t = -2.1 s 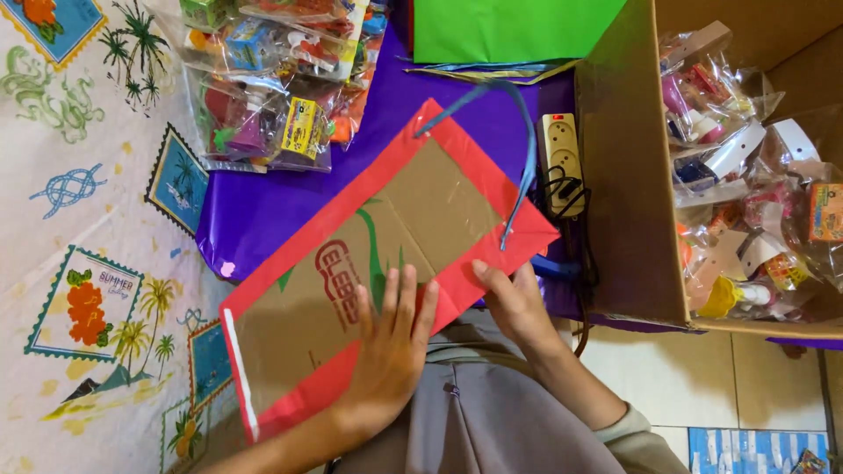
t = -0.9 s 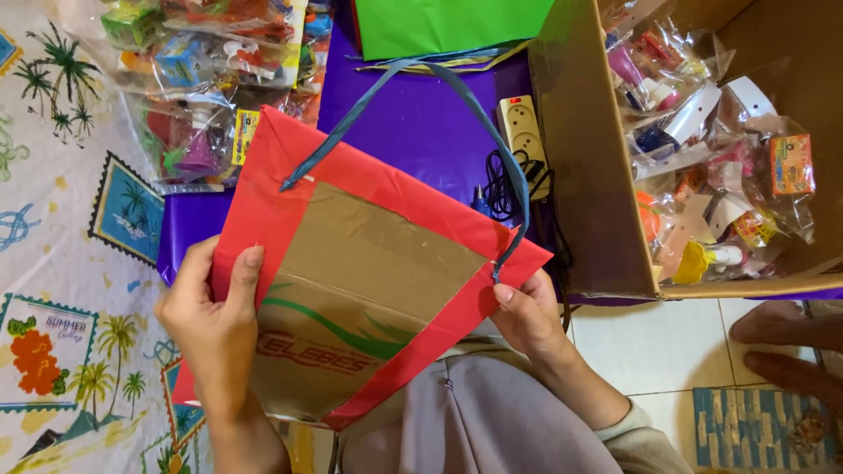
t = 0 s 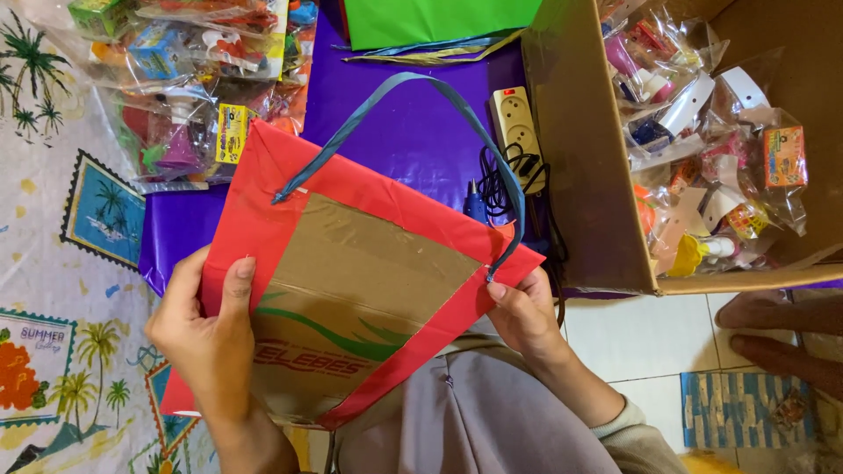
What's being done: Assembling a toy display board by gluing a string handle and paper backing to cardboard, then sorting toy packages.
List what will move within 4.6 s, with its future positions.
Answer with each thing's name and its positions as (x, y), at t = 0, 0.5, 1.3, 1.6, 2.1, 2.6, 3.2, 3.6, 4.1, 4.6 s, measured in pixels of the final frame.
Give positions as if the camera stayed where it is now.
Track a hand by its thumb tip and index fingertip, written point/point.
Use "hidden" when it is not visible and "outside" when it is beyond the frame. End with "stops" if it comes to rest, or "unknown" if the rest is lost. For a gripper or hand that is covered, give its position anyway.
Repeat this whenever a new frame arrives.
red paper-covered cardboard with blue string handle: (350, 282) (350, 280) (330, 283) (319, 306) (342, 328) (347, 328) (349, 330) (351, 333) (356, 333) (366, 325)
left hand: (246, 263)/(219, 246) (249, 260)/(222, 247) (251, 261)/(223, 250) (296, 271)/(267, 258) (343, 289)/(318, 273) (347, 292)/(323, 271) (350, 296)/(325, 275) (349, 301)/(326, 282) (366, 291)/(344, 266) (379, 255)/(363, 246)
right hand: (496, 291)/(489, 266) (493, 288)/(486, 269) (510, 262)/(525, 201) (474, 268)/(473, 265) (437, 278)/(442, 275) (422, 275)/(413, 246) (440, 266)/(438, 240) (458, 264)/(484, 246) (455, 265)/(455, 253) (457, 251)/(450, 241)

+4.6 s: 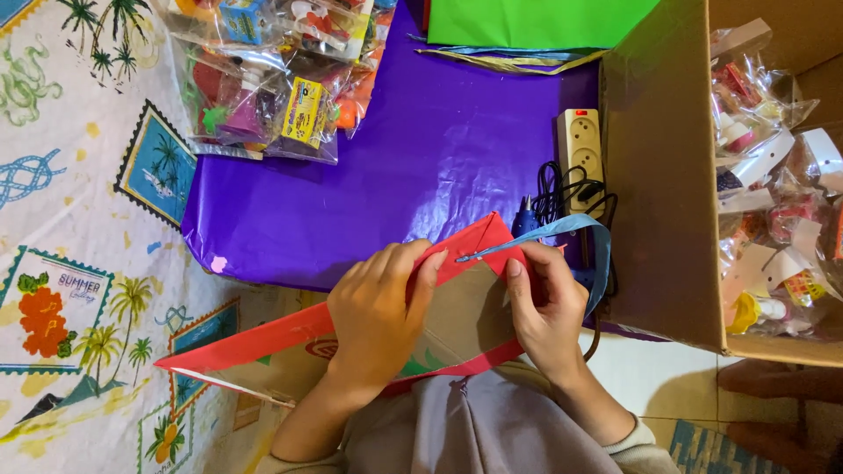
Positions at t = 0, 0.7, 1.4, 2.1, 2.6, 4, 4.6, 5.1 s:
left hand: (443, 255)/(428, 243) (428, 262)/(426, 242) (429, 267)/(426, 257) (427, 272)/(422, 260) (419, 275)/(419, 250) (418, 265)/(416, 273) (424, 281)/(418, 261) (430, 281)/(422, 271)
right hand: (514, 261)/(508, 250) (513, 267)/(514, 252) (509, 269)/(509, 259) (508, 270)/(508, 259) (507, 271)/(507, 259) (507, 271)/(501, 263) (507, 282)/(509, 271) (504, 283)/(510, 268)

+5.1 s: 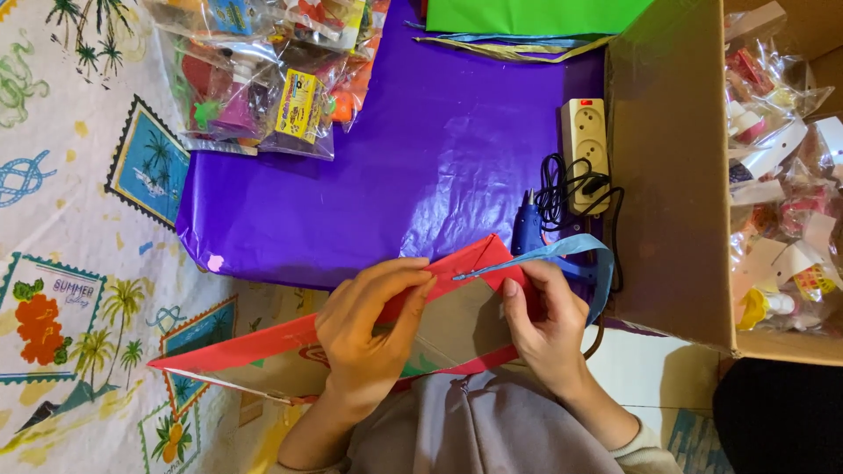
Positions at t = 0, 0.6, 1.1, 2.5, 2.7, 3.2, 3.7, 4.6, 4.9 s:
red paper-covered cardboard with blue string handle: (424, 332) (426, 336) (426, 342) (374, 279) (374, 279) (395, 256) (396, 243) (353, 316) (370, 325)
left hand: (429, 286)/(421, 277) (453, 289)/(431, 285) (457, 292)/(431, 290) (291, 197)/(271, 216) (275, 192)/(258, 211) (345, 181)/(339, 181) (495, 336)/(471, 273) (363, 364)/(402, 294) (322, 299)/(323, 256)
right hand: (506, 284)/(512, 270) (491, 294)/(494, 281) (476, 303)/(473, 293) (600, 314)/(558, 265) (521, 314)/(507, 292) (537, 276)/(525, 277) (547, 262)/(530, 249) (584, 264)/(574, 285) (593, 266)/(582, 303)

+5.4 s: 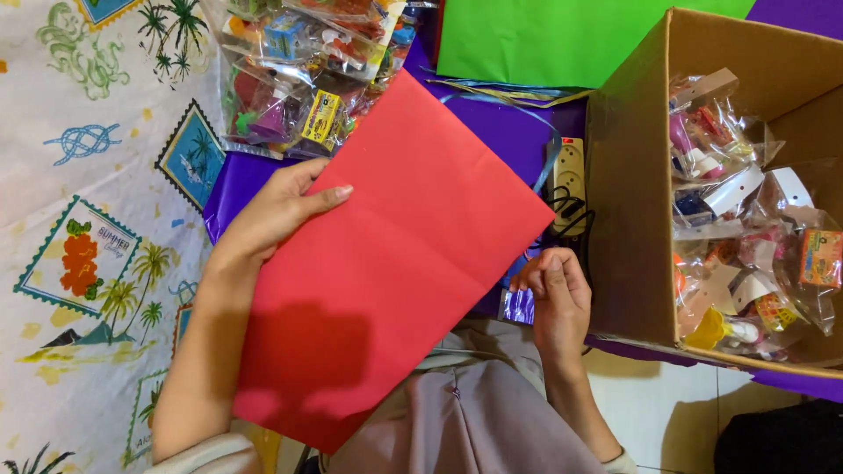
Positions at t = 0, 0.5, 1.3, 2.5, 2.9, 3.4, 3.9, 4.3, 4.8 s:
red paper-covered cardboard with blue string handle: (375, 263) (392, 232) (393, 246) (393, 247) (392, 247) (393, 238) (445, 211) (434, 182) (429, 180)
blue hot glue gun: (516, 270) (516, 270) (516, 270) (516, 270) (516, 270) (516, 270) (516, 270) (516, 270) (517, 236)
left hand: (346, 193)/(351, 182) (342, 171)/(348, 155) (344, 184)/(352, 172) (341, 185)/(350, 172) (344, 185)/(351, 172) (348, 176)/(353, 161) (372, 178)/(366, 173) (349, 153)/(355, 159) (351, 151)/(352, 164)
right hand: (558, 257)/(541, 266) (561, 244)/(536, 219) (528, 231)/(510, 218) (518, 238)/(508, 224) (518, 235)/(513, 217) (504, 241)/(499, 216) (521, 233)/(533, 207) (567, 224)/(568, 192) (528, 283)/(526, 235)

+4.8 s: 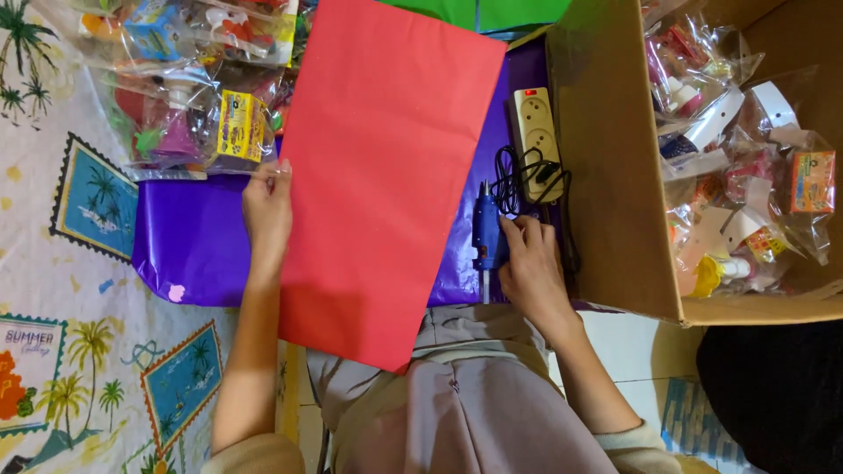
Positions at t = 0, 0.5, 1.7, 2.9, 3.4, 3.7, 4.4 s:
red paper-covered cardboard with blue string handle: (382, 182) (383, 180) (413, 175) (441, 152) stops
blue hot glue gun: (490, 237) (502, 239) (489, 237) (498, 221) (501, 229) (495, 231) (492, 234)
left hand: (287, 163)/(292, 177) (298, 157)/(293, 155) (365, 115)/(357, 89) outside (445, 1)/outside (475, 30)/(462, 22) (484, 67)/(491, 56)
right hand: (512, 267)/(500, 218) (513, 268)/(511, 220) (505, 272)/(500, 223) (496, 234)/(488, 212) (494, 236)/(486, 213) (494, 238)/(485, 216) (504, 245)/(496, 220)

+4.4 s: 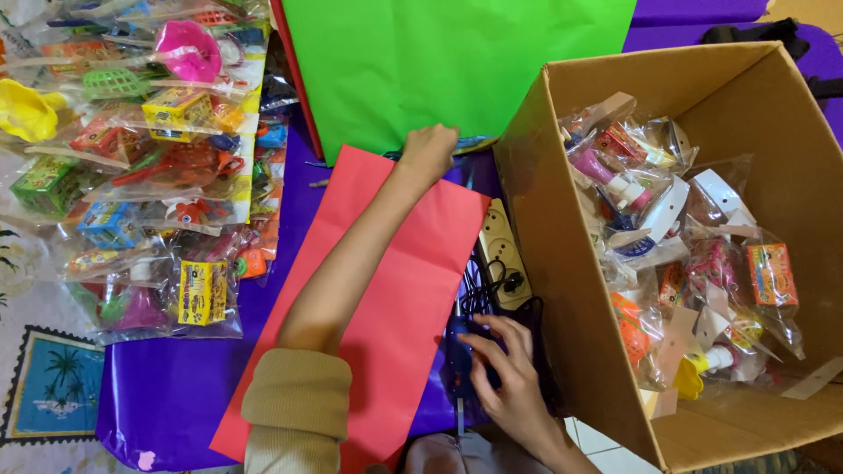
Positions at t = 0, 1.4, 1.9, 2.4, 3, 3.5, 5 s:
red paper-covered cardboard with blue string handle: (379, 309) (379, 309) (379, 309) (366, 365) (356, 345) (352, 338) (377, 304)
blue hot glue gun: (460, 349) (467, 393) stops
bundle of blue and yellow raffia strings: (454, 147) (410, 145) (408, 151) stops
open cardboard box of toy packages: (678, 244) (684, 230) (696, 250) (701, 249) (701, 249) (701, 249) (693, 244)
left hand: (440, 153)/(445, 142) (439, 142)/(445, 128) (441, 235)/(442, 214) (398, 371)/(359, 319) (380, 361)/(345, 304) (375, 350)/(337, 298) (401, 322)/(355, 287)
right hand: (472, 363)/(460, 339) (534, 333)/(542, 307) (522, 371)/(529, 337) (436, 428)/(427, 386) (448, 421)/(439, 376) (450, 409)/(441, 368) (603, 363)/(583, 316)

